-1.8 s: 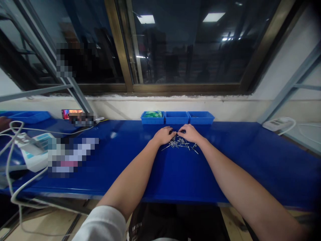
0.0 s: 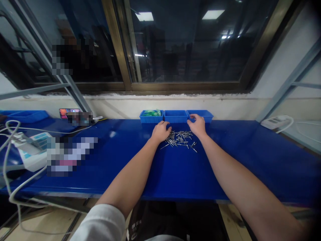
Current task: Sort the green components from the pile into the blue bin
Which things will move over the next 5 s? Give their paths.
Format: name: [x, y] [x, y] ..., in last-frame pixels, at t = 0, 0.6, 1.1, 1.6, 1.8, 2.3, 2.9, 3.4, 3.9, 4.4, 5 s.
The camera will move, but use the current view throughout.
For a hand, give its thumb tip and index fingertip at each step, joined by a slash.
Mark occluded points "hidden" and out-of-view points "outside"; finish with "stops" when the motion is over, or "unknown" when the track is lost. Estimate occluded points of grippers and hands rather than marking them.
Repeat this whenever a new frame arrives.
thin metal pin: hidden hidden hidden [175, 127] [175, 125] [191, 117] hidden hidden hidden hidden hidden
left hand: [171, 127]/[170, 123] [174, 131]/[172, 129] [174, 131]/[172, 130] [174, 128]/[175, 128] [173, 126]/[174, 127] [172, 126]/[170, 122] [174, 130]/[172, 129] [174, 131]/[172, 130] [175, 127]/[175, 129] [173, 126]/[172, 123] [173, 129]/[170, 125]
right hand: [188, 121]/[189, 116] [178, 129]/[179, 124] [177, 131]/[177, 132] [176, 126]/[176, 127] [176, 125]/[177, 126] [191, 119]/[192, 115] [177, 131]/[178, 129] [177, 130]/[177, 131] [176, 123]/[177, 126] [182, 120]/[182, 121] [185, 124]/[187, 116]

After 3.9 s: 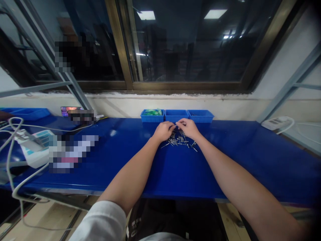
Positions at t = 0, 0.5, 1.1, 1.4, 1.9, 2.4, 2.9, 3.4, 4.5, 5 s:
left hand: [176, 126]/[175, 129] [174, 126]/[173, 123] [174, 129]/[171, 124] [176, 131]/[172, 128] [176, 131]/[172, 128] [176, 131]/[172, 128] [177, 132]/[177, 130] [176, 130]/[177, 127] [175, 126]/[175, 123] [173, 126]/[170, 121]
right hand: [177, 123]/[178, 126] [183, 120]/[183, 121] [185, 123]/[187, 116] [178, 130]/[178, 128] [178, 130]/[181, 129] [178, 130]/[181, 131] [178, 130]/[179, 132] [177, 126]/[176, 128] [177, 125]/[177, 124] [177, 126]/[183, 115]

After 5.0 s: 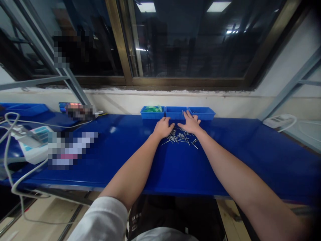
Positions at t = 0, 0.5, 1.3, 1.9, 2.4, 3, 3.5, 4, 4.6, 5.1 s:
pile of small metal pins: [180, 137] [180, 137] [180, 137] [180, 137] [180, 134] [177, 126] [177, 127] [181, 128] stops
left hand: [174, 124]/[171, 118] [171, 125]/[171, 122] [171, 124]/[170, 122] [175, 125]/[170, 122] [173, 147]/[173, 126] [178, 129]/[174, 124] [177, 126]/[175, 124] [177, 123]/[179, 122] [176, 121]/[175, 124] [177, 122]/[178, 122]
right hand: [178, 124]/[183, 112] [182, 121]/[181, 117] [178, 124]/[176, 124] [182, 114]/[182, 109] [185, 149]/[188, 125] [179, 128]/[180, 124] [179, 124]/[176, 124] [179, 122]/[178, 119] [180, 121]/[180, 119] [184, 118]/[183, 120]

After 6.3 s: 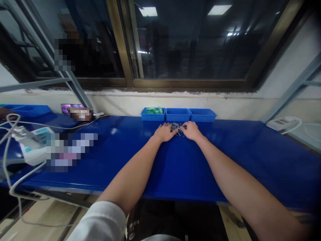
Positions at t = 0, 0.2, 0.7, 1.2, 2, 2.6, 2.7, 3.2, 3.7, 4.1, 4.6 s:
thin metal pin: hidden hidden hidden [178, 122] [193, 114] hidden hidden hidden hidden hidden hidden
left hand: [179, 130]/[173, 125] [180, 130]/[174, 125] [180, 128]/[178, 123] [176, 123]/[177, 124] [171, 122]/[170, 118] [178, 131]/[171, 122] [180, 134]/[173, 123] [181, 133]/[175, 124] [180, 127]/[180, 128] [176, 125]/[175, 127] [173, 125]/[169, 122]
right hand: [181, 127]/[182, 128] [181, 127]/[181, 128] [180, 123]/[180, 126] [179, 121]/[180, 122] [194, 117]/[193, 113] [188, 125]/[190, 124] [186, 127]/[187, 127] [183, 124]/[183, 126] [182, 119]/[181, 122] [180, 124]/[177, 123] [189, 121]/[195, 111]

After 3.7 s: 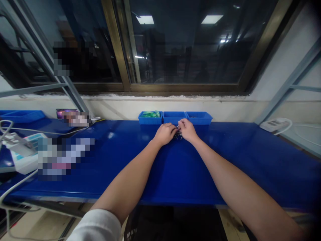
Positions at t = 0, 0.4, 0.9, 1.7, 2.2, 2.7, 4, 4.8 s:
left hand: [178, 130]/[177, 131] [174, 128]/[172, 130] [170, 128]/[167, 125] [178, 136]/[172, 127] [178, 136]/[173, 128] [177, 134]/[175, 128] [172, 126]/[170, 121] [179, 139]/[173, 127]
right hand: [179, 122]/[178, 125] [178, 128]/[174, 126] [186, 124]/[192, 114] [177, 132]/[180, 128] [177, 132]/[178, 132] [176, 128]/[178, 131] [183, 121]/[183, 122] [182, 128]/[185, 123]

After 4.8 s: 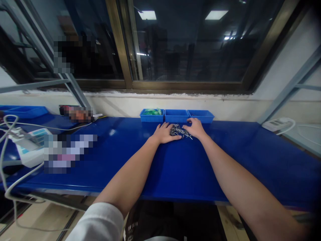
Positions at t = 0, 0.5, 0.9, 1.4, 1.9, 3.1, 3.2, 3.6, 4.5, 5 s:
thin metal pin: hidden hidden hidden [182, 126] [184, 122] [192, 117] [193, 117] hidden hidden hidden
left hand: [180, 137]/[174, 125] [180, 136]/[175, 127] [180, 135]/[175, 127] [179, 130]/[174, 122] [175, 128]/[174, 130] [173, 124]/[170, 119] [173, 125]/[170, 120] [177, 129]/[171, 122] [179, 134]/[174, 126] [179, 133]/[173, 124]
right hand: [183, 126]/[187, 121] [178, 129]/[179, 130] [181, 126]/[179, 127] [184, 123]/[182, 124] [183, 120]/[182, 122] [192, 119]/[192, 116] [193, 119]/[194, 115] [189, 123]/[193, 114] [178, 131]/[178, 131] [178, 128]/[178, 129]

